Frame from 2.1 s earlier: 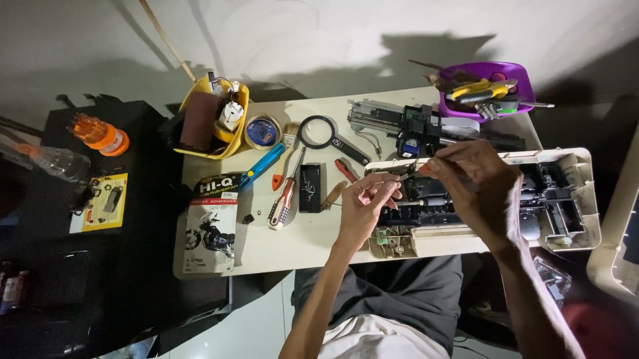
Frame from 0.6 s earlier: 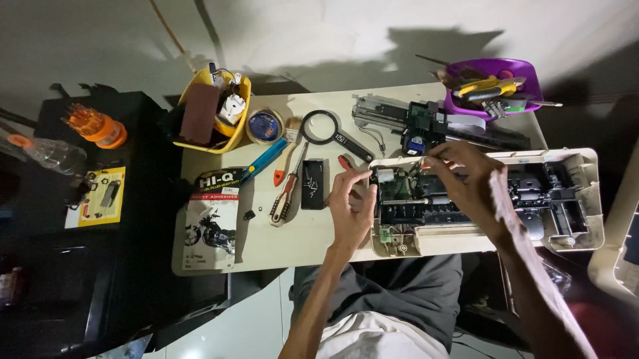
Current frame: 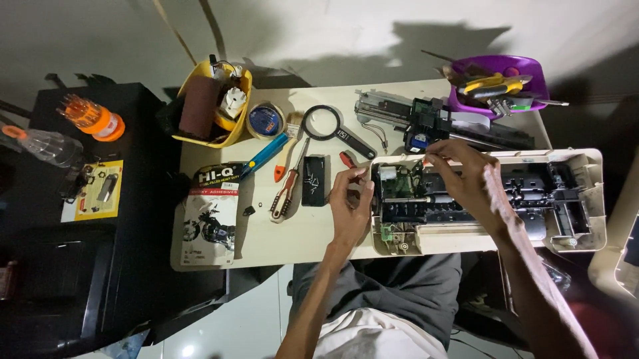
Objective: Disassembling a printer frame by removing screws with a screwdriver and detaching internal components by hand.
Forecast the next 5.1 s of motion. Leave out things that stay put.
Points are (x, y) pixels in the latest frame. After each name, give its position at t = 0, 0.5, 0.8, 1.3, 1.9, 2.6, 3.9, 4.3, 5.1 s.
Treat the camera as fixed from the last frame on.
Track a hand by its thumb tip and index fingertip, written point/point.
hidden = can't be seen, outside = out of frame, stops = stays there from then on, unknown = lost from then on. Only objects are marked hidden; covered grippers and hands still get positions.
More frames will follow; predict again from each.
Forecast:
left hand: (369, 182)/(366, 170) (371, 182)/(365, 172) (371, 183)/(365, 172) (371, 181)/(367, 169) (372, 181)/(368, 169) (400, 181)/(391, 148) (409, 170)/(402, 166) stops

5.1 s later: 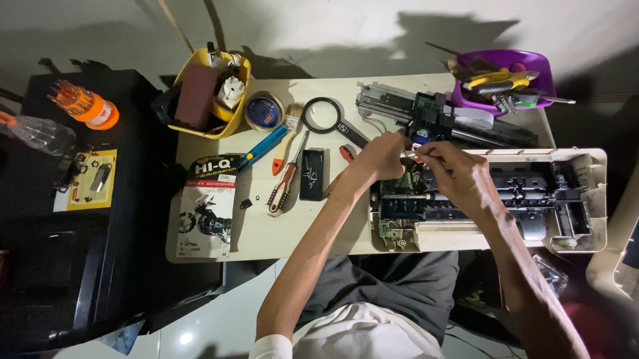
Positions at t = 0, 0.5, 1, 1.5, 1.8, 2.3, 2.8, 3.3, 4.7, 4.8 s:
left hand: (409, 166)/(401, 166) (411, 165)/(403, 166) (409, 165)/(406, 164) (401, 182)/(399, 174) (410, 210)/(406, 184) (436, 226)/(409, 177) (442, 228)/(410, 176) (445, 225)/(408, 175) (426, 162)/(428, 147) (426, 161)/(428, 146)

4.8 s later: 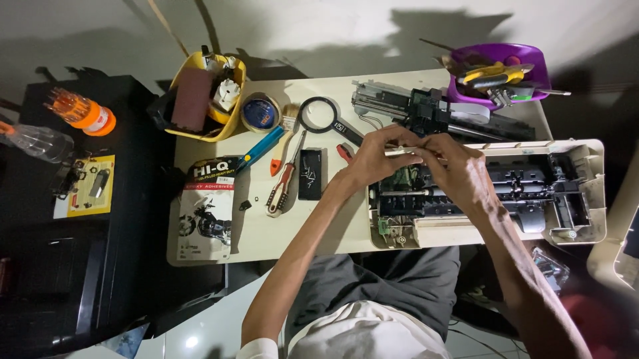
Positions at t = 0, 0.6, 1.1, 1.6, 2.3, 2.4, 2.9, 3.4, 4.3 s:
left hand: (422, 157)/(423, 141) (419, 154)/(417, 146) (416, 155)/(417, 146) (415, 156)/(416, 150) (417, 157)/(418, 155) stops

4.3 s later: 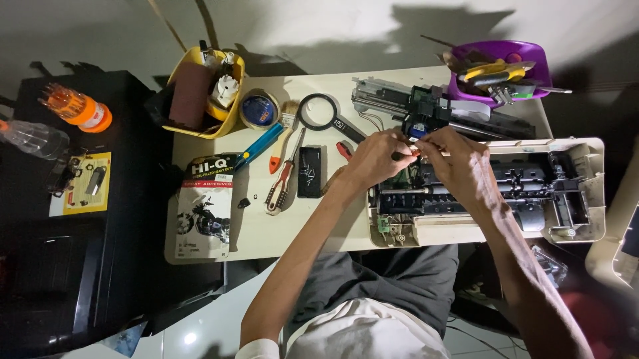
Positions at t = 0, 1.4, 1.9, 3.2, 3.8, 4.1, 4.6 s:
small orange precision screwdriver: (416, 154) (419, 152) (419, 151) (447, 137) (342, 144) (322, 118) (321, 118)
left hand: (415, 158)/(417, 155) (393, 171)/(398, 170) (392, 182)/(395, 180) (404, 181)/(403, 180) (401, 178)/(404, 168) (401, 178)/(409, 147) (401, 184)/(412, 154)
right hand: (416, 144)/(424, 141) (418, 142)/(425, 139) (417, 141)/(424, 140) (474, 113)/(468, 131) (329, 115)/(329, 107) (308, 103)/(310, 96) (318, 108)/(322, 101)

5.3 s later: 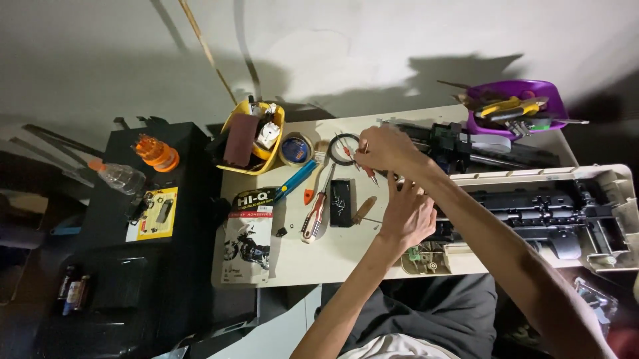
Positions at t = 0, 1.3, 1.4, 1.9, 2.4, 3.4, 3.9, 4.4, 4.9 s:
small red-handled screwdriver: (370, 173) (452, 172) (455, 173) (453, 178) (453, 178) (453, 179) (456, 183) (465, 183) (465, 182)
left hand: (428, 209)/(432, 193) (432, 178)/(442, 170) (441, 178)/(444, 174) (445, 186)/(447, 176) (444, 184)/(448, 173) (446, 184)/(447, 172) stops
right hand: (355, 159)/(370, 167) (452, 168)/(459, 158) (450, 173)/(458, 163) (443, 182)/(449, 172) (445, 184)/(449, 174) (445, 185)/(450, 175) (443, 186)/(445, 176) (444, 181)/(448, 170) (446, 178)/(450, 172)

